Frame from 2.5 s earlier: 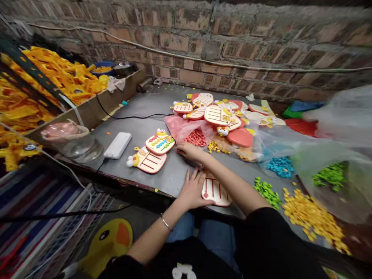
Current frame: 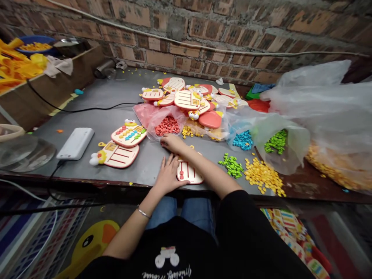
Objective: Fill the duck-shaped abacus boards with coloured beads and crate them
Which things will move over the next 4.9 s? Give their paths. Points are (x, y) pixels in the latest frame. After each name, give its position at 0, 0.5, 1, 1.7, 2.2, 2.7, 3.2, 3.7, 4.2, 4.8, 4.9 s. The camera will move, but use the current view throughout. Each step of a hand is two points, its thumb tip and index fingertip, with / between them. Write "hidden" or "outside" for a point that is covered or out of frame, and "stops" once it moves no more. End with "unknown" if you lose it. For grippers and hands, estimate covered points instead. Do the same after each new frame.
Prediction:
small red bead: hidden (199, 155) (197, 160) (181, 170) stops
small red bead: hidden hidden hidden hidden hidden (199, 155) (197, 162) (182, 166) stops
right hand: (162, 144)/(160, 145) (201, 154)/(199, 155) (198, 163)/(193, 159) (180, 152)/(178, 148) (165, 131)/(162, 131) (200, 154)/(198, 155) (199, 162)/(197, 165) (183, 160)/(179, 153) (187, 138)/(184, 138) (199, 156)/(195, 155) (200, 159)/(196, 156)

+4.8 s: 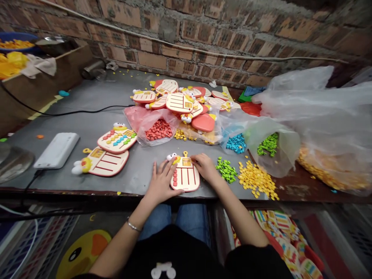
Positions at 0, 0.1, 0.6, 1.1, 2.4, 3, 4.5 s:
small yellow bead: (191, 159) (191, 160) (181, 183) stops
small yellow bead: hidden hidden hidden hidden (191, 166) (184, 166) (179, 180)
left hand: (182, 190)/(179, 163) (182, 190)/(178, 162) (182, 189)/(177, 163) (181, 189)/(177, 163) (180, 191)/(179, 164) (180, 189)/(177, 164) (180, 191)/(181, 173)
right hand: (192, 161)/(188, 159) (193, 163)/(189, 161) (180, 175)/(178, 169) (184, 140)/(181, 142) (192, 169)/(189, 165) (187, 168)/(184, 167) (191, 160)/(189, 158)

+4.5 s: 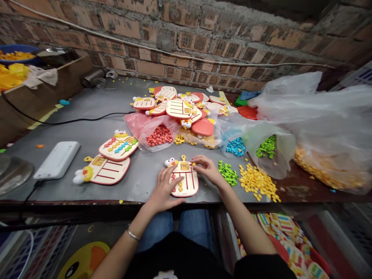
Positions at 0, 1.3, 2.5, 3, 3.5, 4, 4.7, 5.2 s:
right hand: (194, 165)/(191, 163) (195, 144)/(191, 143) (193, 167)/(193, 172) (192, 168)/(193, 173) (193, 172)/(192, 175) (183, 175)/(181, 173) (184, 150)/(183, 150) (172, 164)/(171, 162)

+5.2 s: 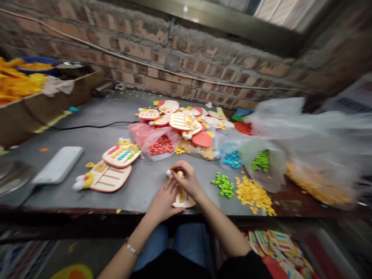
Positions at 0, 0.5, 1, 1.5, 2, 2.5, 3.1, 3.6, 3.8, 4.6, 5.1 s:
cream duck-shaped abacus board: (183, 192) (184, 190) (184, 190) (185, 189) (185, 189) (185, 189) (189, 191) stops
left hand: (183, 208)/(182, 183) (181, 201)/(182, 183) (180, 201)/(182, 184) (181, 202)/(183, 184) (181, 204)/(183, 184) (183, 205)/(183, 185) (189, 208)/(186, 186) (187, 207)/(186, 185) (187, 205)/(187, 186) (190, 211)/(191, 186) (193, 211)/(191, 187)
right hand: (173, 172)/(172, 171) (232, 204)/(232, 199) (287, 196)/(284, 197) (292, 188)/(290, 186) (205, 157)/(200, 156) (204, 157)/(200, 156) (195, 177)/(194, 180) (194, 178)/(191, 175) (195, 180)/(193, 178) (198, 183)/(197, 183) (199, 182)/(197, 181)

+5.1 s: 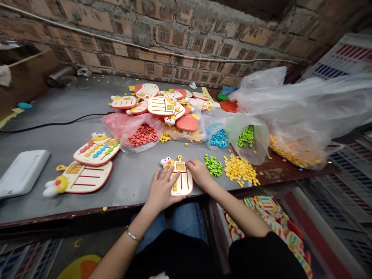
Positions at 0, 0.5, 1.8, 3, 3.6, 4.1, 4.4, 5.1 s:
small blue bead: hidden hidden hidden hidden (188, 163) (187, 169) (186, 174) (182, 186)
left hand: (183, 196)/(180, 173) (182, 195)/(180, 173) (181, 194)/(174, 168) (180, 193)/(178, 173) stops
right hand: (187, 167)/(186, 167) (187, 167)/(185, 166) (200, 163)/(196, 163) (218, 144)/(214, 143) (191, 163)/(189, 165) (188, 171)/(186, 173) (182, 180)/(182, 181) (212, 146)/(210, 145)

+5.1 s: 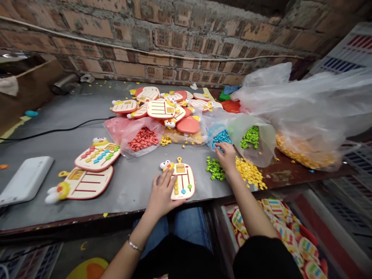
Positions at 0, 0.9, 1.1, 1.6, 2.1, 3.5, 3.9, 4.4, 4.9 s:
small blue bead: (216, 145) (181, 175) (183, 185) stops
small blue bead: hidden hidden hidden hidden (185, 165) (183, 182) stops
small blue bead: hidden hidden hidden hidden hidden (188, 165) (186, 174) (182, 178) (182, 178)
right hand: (214, 148)/(211, 147) (184, 175)/(181, 178) (185, 183)/(185, 185) (218, 146)/(214, 145) (186, 167)/(183, 168) (191, 166)/(187, 165) (186, 173)/(184, 175) (201, 170)/(197, 169) (188, 167)/(185, 170)

